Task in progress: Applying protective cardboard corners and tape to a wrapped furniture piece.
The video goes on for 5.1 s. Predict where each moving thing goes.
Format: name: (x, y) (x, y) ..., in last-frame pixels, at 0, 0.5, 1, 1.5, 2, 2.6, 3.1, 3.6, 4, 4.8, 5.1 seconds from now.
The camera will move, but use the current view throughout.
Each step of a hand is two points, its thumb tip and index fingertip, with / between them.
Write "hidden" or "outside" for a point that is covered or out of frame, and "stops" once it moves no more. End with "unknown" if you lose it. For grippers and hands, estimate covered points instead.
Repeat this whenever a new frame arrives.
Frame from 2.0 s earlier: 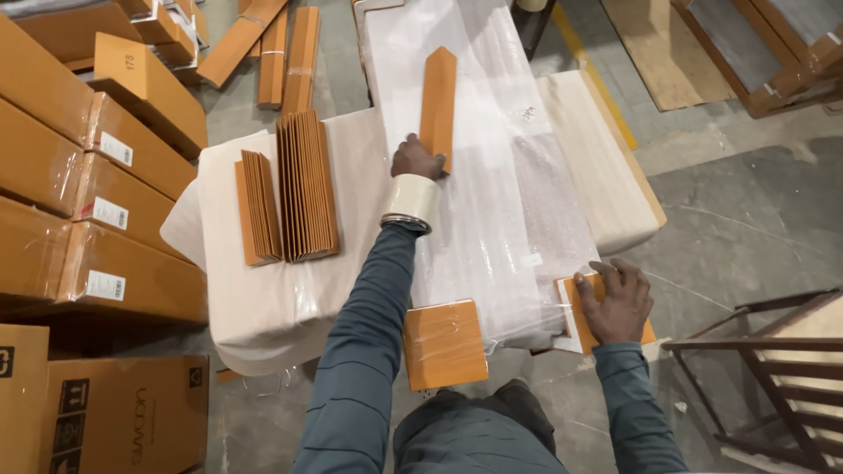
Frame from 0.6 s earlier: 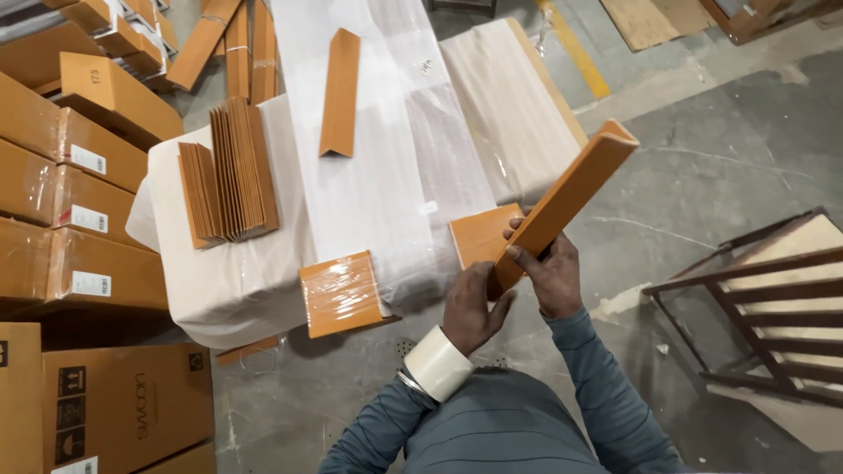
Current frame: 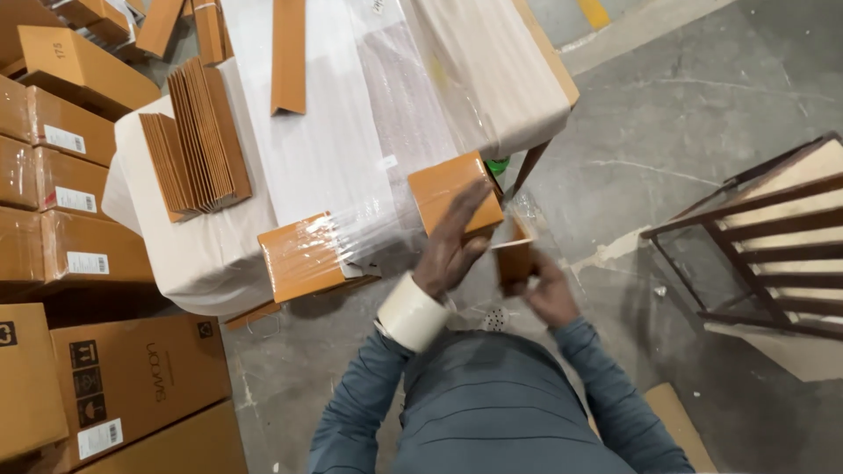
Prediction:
short cardboard edge protector: (514, 258) (499, 216) (495, 207) (496, 209) (501, 210) (495, 220) (490, 182) stops
roll of clear tape: hidden hidden hidden hidden hidden hidden outside (443, 32) (451, 49) (481, 252) (478, 250)
left hand: (475, 245)/(487, 183) (501, 246)/(493, 176) (507, 216)/(495, 172) (509, 216)/(498, 171) (511, 217)/(497, 171) (499, 216)/(490, 171) (496, 224)/(492, 180) (505, 237)/(499, 192) (493, 234)/(497, 184) (487, 204)/(474, 159) (499, 213)/(473, 149)
right hand: (505, 287)/(513, 250) (477, 239)/(492, 197) (496, 225)/(491, 204) (486, 213)/(474, 203) (495, 205)/(475, 194) (493, 215)/(473, 207) (501, 96)/(508, 95) (447, 21)/(449, 42) (466, 43)/(463, 50) (489, 258)/(497, 245) (478, 254)/(487, 240)

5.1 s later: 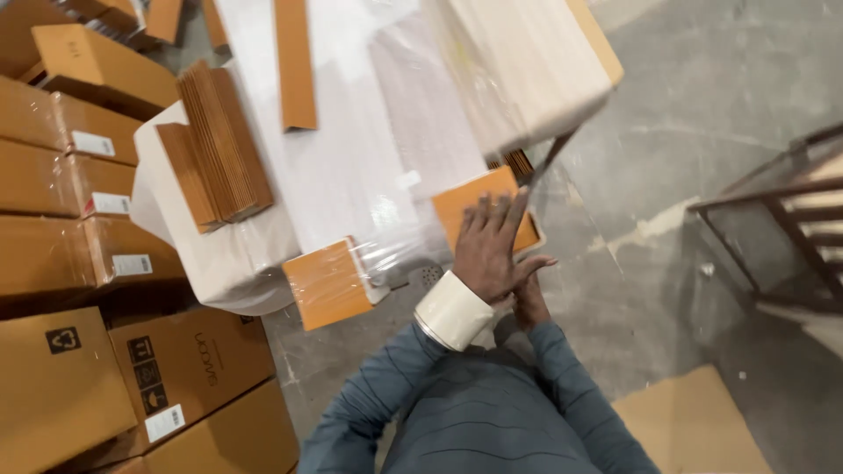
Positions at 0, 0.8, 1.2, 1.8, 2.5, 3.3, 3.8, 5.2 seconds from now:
short cardboard edge protector: (295, 59) (290, 63) (262, 165) (338, 322) (350, 310) (338, 322) (340, 332) (346, 358)
roll of clear tape: (513, 282) (489, 276) (489, 271) (488, 276) (494, 285) (488, 298) (494, 291) (284, 336)
left hand: (540, 256)/(510, 190) (318, 79)/(280, 60) (286, 166)/(275, 156) (368, 322)/(346, 300) (375, 304)/(348, 280) (360, 314)/(349, 296) (365, 324)/(357, 322) (360, 303)/(370, 293)
right hand: (510, 275)/(519, 257) (533, 267)/(539, 252) (533, 247)/(529, 238) (535, 245)/(539, 232) (539, 249)/(547, 235) (540, 253)/(548, 242) (551, 260)/(558, 253) (379, 308)/(381, 300)

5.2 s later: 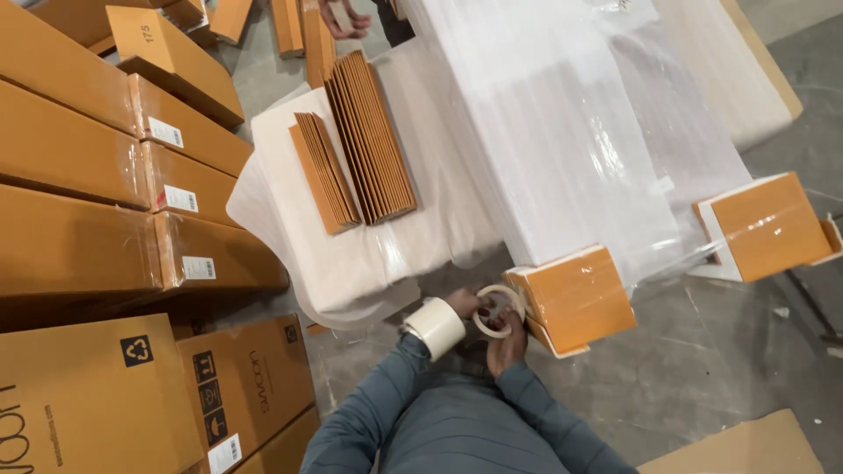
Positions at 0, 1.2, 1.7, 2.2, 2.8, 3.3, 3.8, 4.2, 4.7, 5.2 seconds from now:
roll of clear tape: (498, 311) (356, 24) outside outside hidden hidden hidden hidden hidden hidden
left hand: (495, 299)/(496, 292) (398, 72)/(374, 58) (400, 107)/(386, 98) (432, 192)/(412, 161) (432, 196)/(415, 163) (432, 193)/(415, 161) (432, 193)/(416, 161) (407, 174)/(393, 154) (367, 162)/(356, 154) (371, 159)/(356, 151)
right hand: (510, 308)/(507, 301) (538, 315)/(522, 305) (535, 305)/(521, 296) (531, 308)/(520, 298) (526, 303)/(520, 296) (523, 304)/(519, 295) (511, 308)/(512, 294) (468, 307)/(477, 280) (465, 304)/(473, 275) (460, 303)/(469, 276)

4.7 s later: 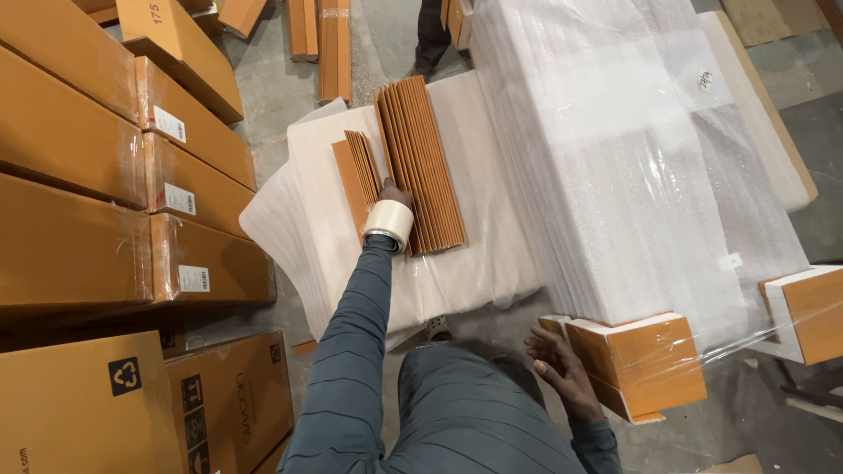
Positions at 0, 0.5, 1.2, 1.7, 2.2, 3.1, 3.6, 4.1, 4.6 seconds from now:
medium-length cardboard edge protectors: hidden (393, 162) (383, 162) (501, 222) (637, 136) (649, 140) (694, 160) stops
left hand: (403, 195)/(391, 185) (409, 192)/(393, 182) (405, 199)/(368, 178) (510, 274)/(488, 225) (624, 201)/(616, 148) (630, 202)/(603, 159) (694, 308)/(684, 273) (693, 362)/(686, 320) (698, 356)/(694, 320)
right hand: (534, 364)/(535, 330) (527, 361)/(529, 330) (522, 355)/(524, 324) (487, 328)/(503, 277) (548, 360)/(562, 322) (582, 470)/(586, 437) outside outside (700, 436)/(701, 416)

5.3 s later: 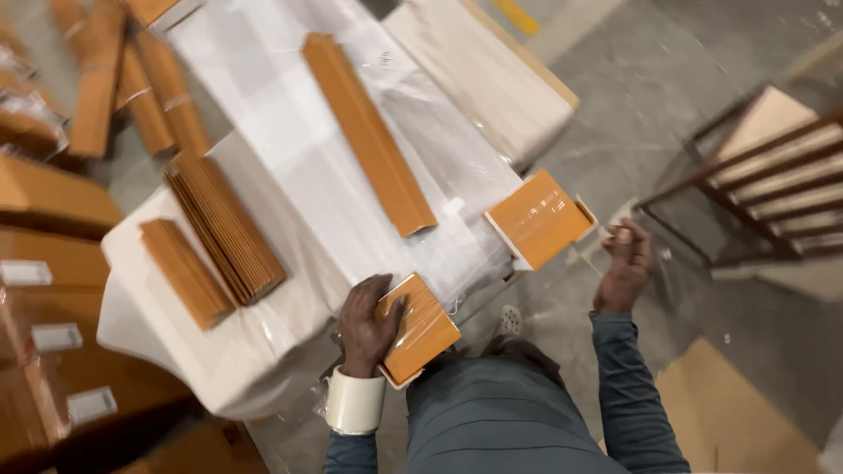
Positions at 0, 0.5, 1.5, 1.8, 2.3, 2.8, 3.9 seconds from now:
long cardboard edge protector: hidden (395, 159) (433, 148) (469, 116) (465, 127) (403, 147) (341, 243)
long cardboard edge protector: hidden (420, 148) (445, 140) (474, 112) (430, 128) (423, 139) (434, 188)
left hand: (402, 296)/(387, 279) (388, 304)/(369, 292) (495, 225)/(440, 214) (520, 234)/(487, 204) (496, 237)/(464, 220) (494, 237)/(466, 231) (355, 365)/(366, 343)
right hand: (621, 233)/(617, 223) (588, 210)/(579, 200) (524, 262)/(525, 230) (552, 214)/(530, 205) (527, 253)/(515, 235) (515, 276)/(510, 244) (410, 354)/(404, 300)

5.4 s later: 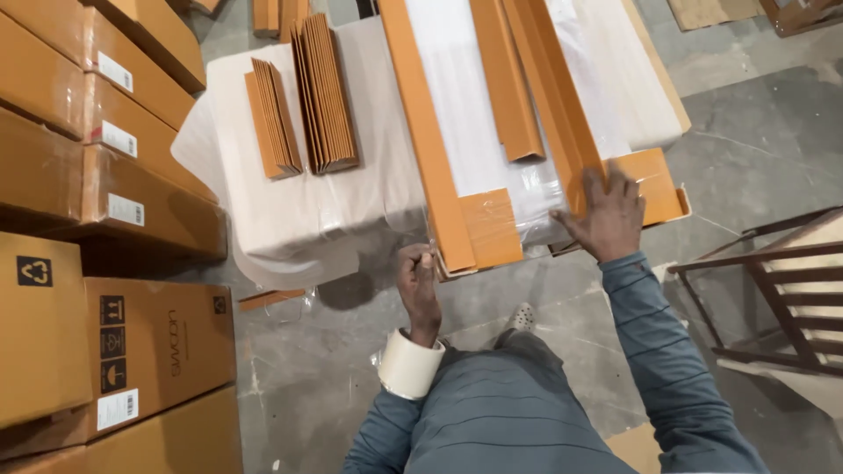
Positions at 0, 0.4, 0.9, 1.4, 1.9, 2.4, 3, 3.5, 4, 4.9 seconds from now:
medium-length cardboard edge protectors: (506, 68) (506, 68) (506, 68) (506, 68) (506, 68) (506, 68) (506, 68) (506, 68) (487, 40) (779, 114)
long cardboard edge protector: (556, 92) (630, 73) (690, 72) (751, 51) (820, 30) outside outside outside stops
left hand: (425, 256)/(431, 256) (563, 211)/(551, 192) (625, 177)/(566, 140) (645, 162)/(593, 119) (660, 149)/(624, 109) (658, 149)/(650, 135) (653, 156)/(642, 150) (618, 153)/(600, 138) (476, 127)/(440, 95) (689, 248)/(680, 224)
right hand: (556, 210)/(595, 162) (629, 190)/(584, 182) (638, 209)/(600, 215) (636, 230)/(648, 184) (630, 223)/(649, 189) (629, 226)/(642, 190) (627, 231)/(642, 194) (626, 231)/(640, 198) (624, 232)/(638, 197) (736, 182)/(753, 147)

